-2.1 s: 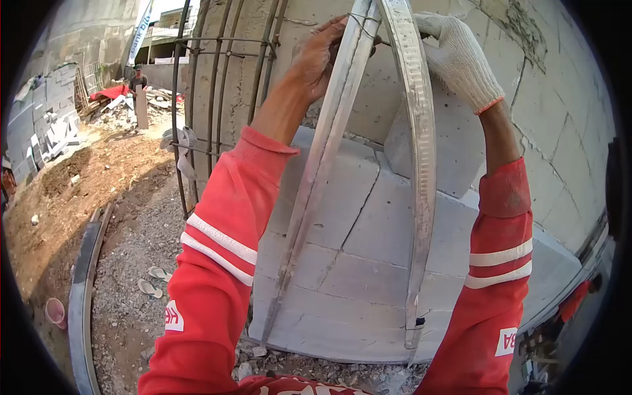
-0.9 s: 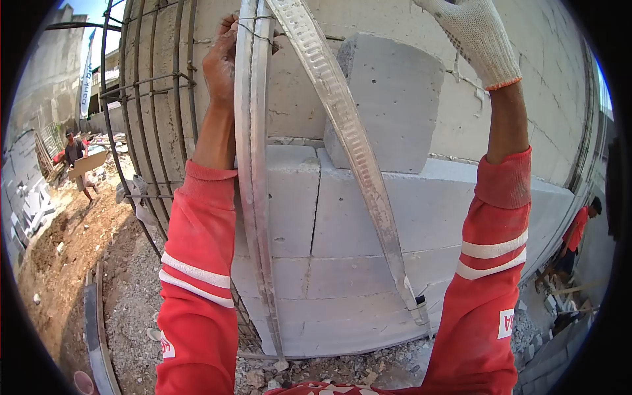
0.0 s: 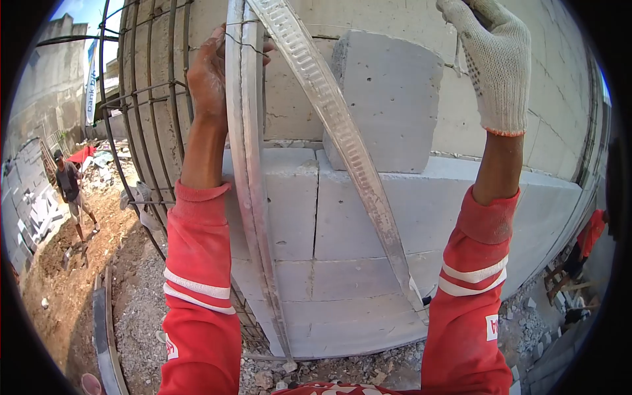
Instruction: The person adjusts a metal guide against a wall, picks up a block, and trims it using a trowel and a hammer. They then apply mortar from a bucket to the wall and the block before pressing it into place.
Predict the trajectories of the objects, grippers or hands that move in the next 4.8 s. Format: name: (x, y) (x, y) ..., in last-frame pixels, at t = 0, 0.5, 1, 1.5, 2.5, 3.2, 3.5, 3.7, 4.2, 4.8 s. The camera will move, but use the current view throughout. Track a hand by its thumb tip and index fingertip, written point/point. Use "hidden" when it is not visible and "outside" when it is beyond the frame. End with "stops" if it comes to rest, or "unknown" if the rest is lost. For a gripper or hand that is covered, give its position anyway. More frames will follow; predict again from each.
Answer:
upright metal guide bar: (247, 173) (248, 158) (250, 203) (250, 204) (250, 194) (252, 209) (230, 165) (249, 216) (258, 225) (270, 193)
left hand: (213, 34)/(242, 22) (232, 44)/(230, 37) (253, 31)/(247, 24) (255, 34)/(254, 26) (271, 45)/(226, 28) (266, 47)/(222, 40) (259, 42)/(211, 27) (259, 42)/(211, 35) (254, 55)/(217, 30) (360, 174)/(298, 129)
right hand: (447, 19)/(448, 2) (245, 168)/(284, 108) (244, 88)/(255, 50) (212, 77)/(262, 49) (228, 79)/(250, 62) (222, 81)/(248, 64) (246, 188)/(288, 122) (329, 304)/(333, 244) (474, 206)/(470, 169) (424, 112)/(428, 89)

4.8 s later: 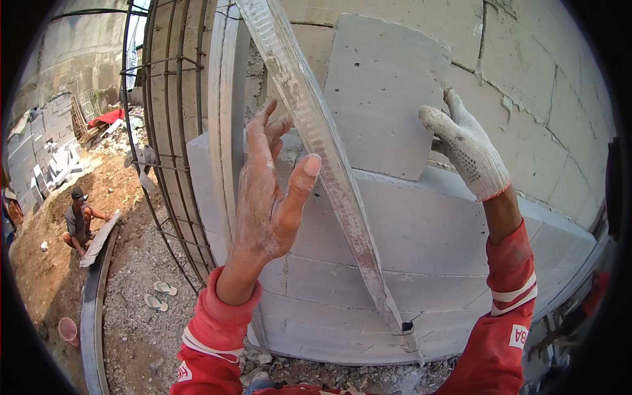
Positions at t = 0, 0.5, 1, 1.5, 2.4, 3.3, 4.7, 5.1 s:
short cut concrete block: (385, 97) (383, 98) (382, 99) (384, 98) (416, 123) (459, 132) outside outside
left hand: (315, 158)/(273, 108) (340, 157)/(329, 151) (337, 161)/(324, 149) (326, 174)/(295, 134) (349, 210)/(319, 161) (348, 205)/(320, 164) (312, 390)/(310, 387) outside
right hand: (425, 111)/(442, 91) (409, 136)/(432, 103) (405, 136)/(431, 101) (411, 133)/(433, 104) (468, 128)/(455, 118) (501, 220)/(523, 151) outside unknown

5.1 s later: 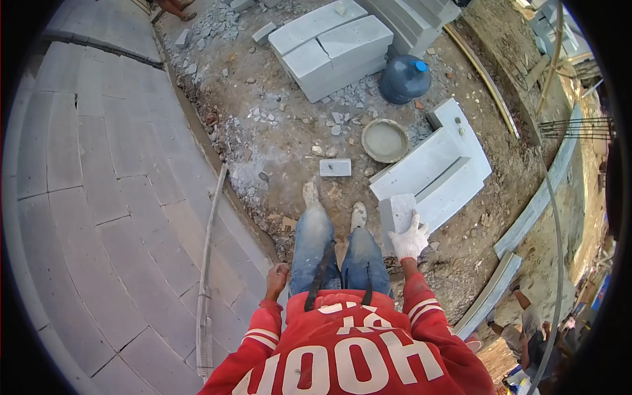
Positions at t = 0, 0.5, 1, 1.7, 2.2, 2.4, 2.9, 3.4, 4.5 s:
short cut concrete block: (398, 214) (352, 140) (339, 102) (350, 111) stops
long white concrete block: (449, 195) (449, 195) (449, 195) (449, 195) (432, 205) (430, 204) (442, 186) (441, 172) (436, 168)
left hand: (286, 267)/(286, 265) (263, 187)/(264, 186) (260, 167)/(263, 169) (315, 131)/(314, 131) (416, 220)/(415, 204) (407, 212)/(408, 201) (446, 198)/(436, 170) (432, 194)/(433, 164) (279, 167)/(284, 155)
right hand: (392, 236)/(417, 212) (345, 141)/(368, 132) (338, 106)/(352, 104) (400, 225)/(407, 238) (426, 219)/(433, 230) (425, 218)/(436, 231) (409, 203)/(429, 202) (397, 193)/(416, 200) (401, 189)/(423, 195)

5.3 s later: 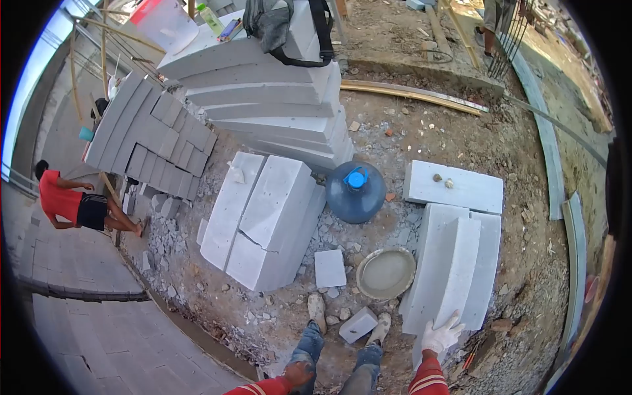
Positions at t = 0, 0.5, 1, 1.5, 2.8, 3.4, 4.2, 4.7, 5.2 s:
left hand: (313, 374)/(309, 365) (318, 377)/(311, 368) (89, 384)/(78, 365) unknown
right hand: (432, 325)/(462, 312) (437, 330)/(450, 314) (346, 357)/(356, 348) (203, 328)/(215, 317) (157, 199)/(162, 198) (198, 77)/(198, 81) (251, 41)/(252, 43) (294, 10)/(297, 11) outside

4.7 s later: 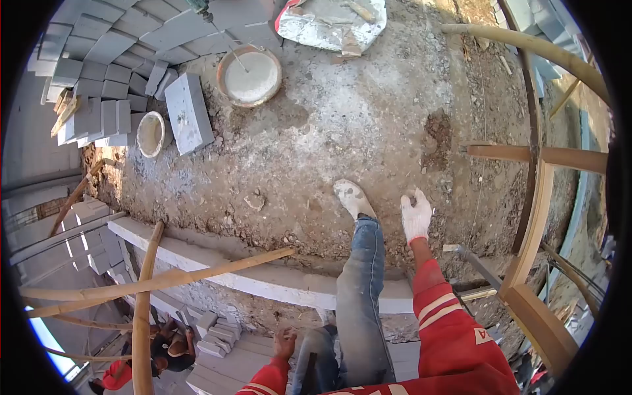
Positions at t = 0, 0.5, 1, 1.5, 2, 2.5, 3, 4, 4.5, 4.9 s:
pointed masonry trowel: (354, 10) (354, 10) (351, 22) (290, 226) (281, 303) (299, 338) (298, 346) (274, 347) (297, 391) outside
left hand: (295, 334)/(290, 327) (319, 334)/(312, 332) (315, 315)/(299, 316) (314, 290)/(288, 297) (311, 322)/(308, 316) (309, 342)/(312, 337) (302, 346)/(306, 344) (301, 361)/(307, 358) (312, 388)/(314, 385) outside
right hand: (405, 198)/(407, 194) (360, 18)/(372, 11) (367, 18)/(364, 19) (318, 253)/(325, 237) (301, 326)/(302, 307) (305, 346)/(311, 343) (297, 317)/(295, 313) (292, 353)/(290, 351) outside/(304, 394) outside

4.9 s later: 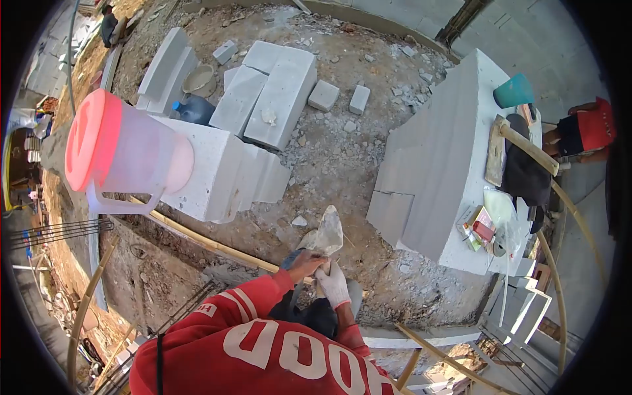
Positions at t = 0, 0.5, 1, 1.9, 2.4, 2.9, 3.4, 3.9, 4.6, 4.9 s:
pointed masonry trowel: (329, 237) (338, 151) (340, 106) (308, 98) (327, 131) (329, 132) (330, 134) (330, 129) stops
wooden mallet hammer: (506, 143) (506, 143) (506, 143) (364, 114) (350, 124) (344, 122) (346, 131) (349, 130) (351, 119) (352, 122)
left hand: (324, 259)/(325, 261) (331, 164)/(332, 171) (335, 114)/(333, 120) (313, 111)/(309, 117) (329, 140)/(325, 147) (333, 137)/(326, 142) (333, 143)/(327, 147) (335, 139)/(329, 142) stops
right hand: (318, 269)/(323, 268) (386, 227)/(388, 218) (539, 149)/(554, 137) (363, 108)/(362, 113) (352, 120)/(350, 126) (343, 117)/(341, 123) (345, 126)/(343, 132) (348, 125)/(344, 130) (349, 114)/(346, 120) (350, 118)/(346, 123)

